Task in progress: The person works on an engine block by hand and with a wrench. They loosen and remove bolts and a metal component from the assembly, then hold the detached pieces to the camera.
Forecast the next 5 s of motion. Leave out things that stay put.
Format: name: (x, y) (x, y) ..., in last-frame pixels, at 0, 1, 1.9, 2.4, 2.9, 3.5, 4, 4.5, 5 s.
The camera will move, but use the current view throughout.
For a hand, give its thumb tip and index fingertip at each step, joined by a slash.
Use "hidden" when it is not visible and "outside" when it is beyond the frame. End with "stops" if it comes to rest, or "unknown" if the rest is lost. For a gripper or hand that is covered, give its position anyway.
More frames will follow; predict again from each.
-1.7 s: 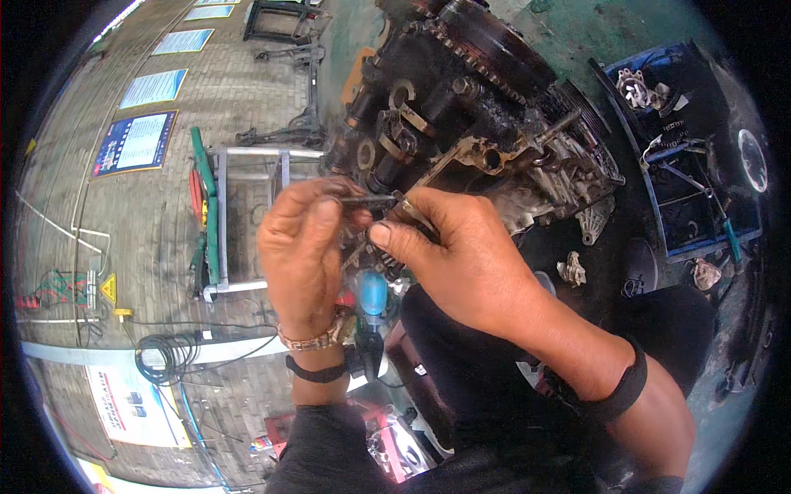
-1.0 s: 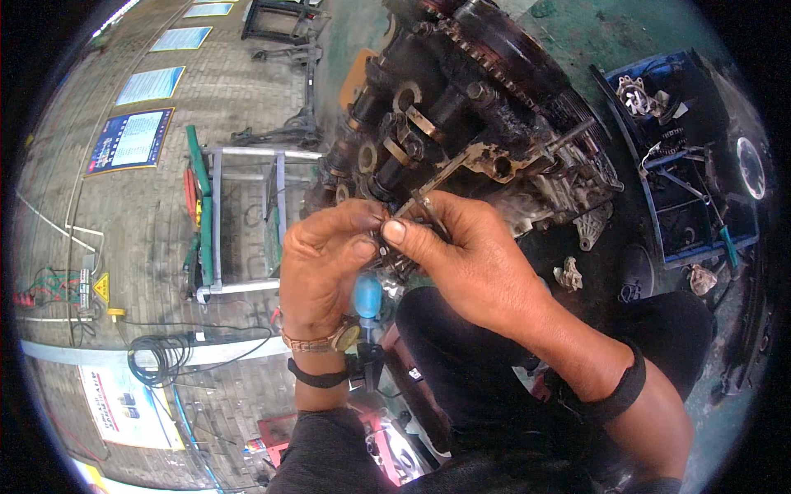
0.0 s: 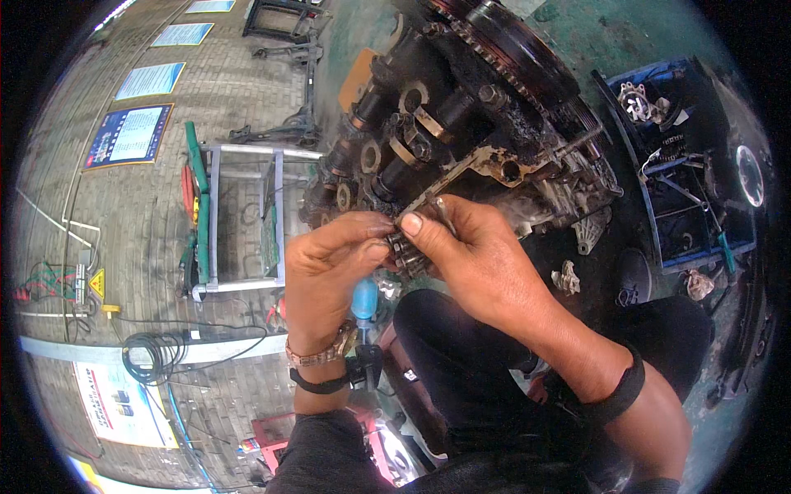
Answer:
dark metal bolt: (395, 240) (389, 126) hidden hidden (396, 117) stops
bunch of long metal bolts: (444, 217) (437, 219) (428, 220) (427, 220) (425, 222) (422, 223) stops
left hand: (384, 251)/(381, 227) (387, 136)/(383, 113) (397, 118)/(394, 106) (398, 117)/(391, 110) (392, 128)/(392, 106) stops
right hand: (406, 219)/(420, 239) (407, 231)/(416, 235) (403, 231)/(422, 237) (398, 233)/(414, 234) stops

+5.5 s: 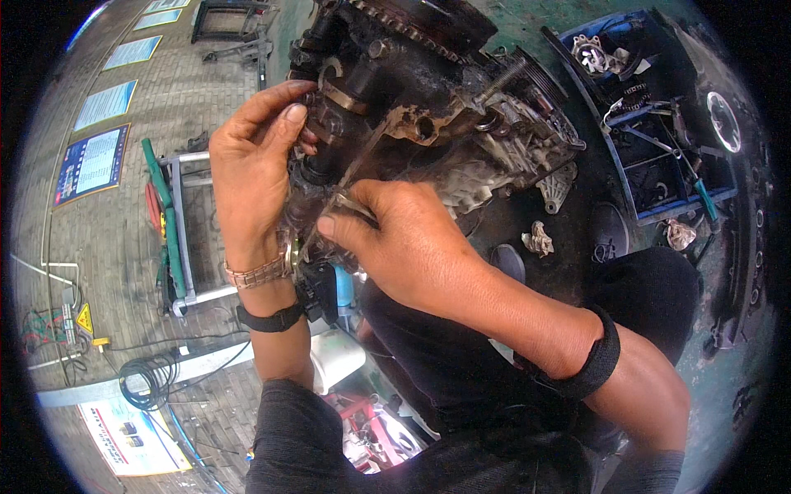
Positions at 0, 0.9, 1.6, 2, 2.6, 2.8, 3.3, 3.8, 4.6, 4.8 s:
bunch of long metal bolts: (353, 207) (351, 212) (349, 214) (347, 219) (344, 222) (344, 222) (343, 225) (341, 229) stops
left hand: (307, 108)/(308, 87) (307, 105)/(306, 84) (310, 102)/(306, 81) (314, 105)/(309, 87) (304, 91)/(303, 93) (301, 93)/(302, 95) (295, 93)/(296, 95) (289, 97)/(290, 99) stops
right hand: (334, 223)/(355, 220) (332, 229)/(352, 224) (332, 232)/(349, 226) (330, 235)/(347, 230) (331, 239)/(351, 235) (332, 240)/(353, 236) (331, 242)/(352, 236) (331, 246)/(354, 238) stops

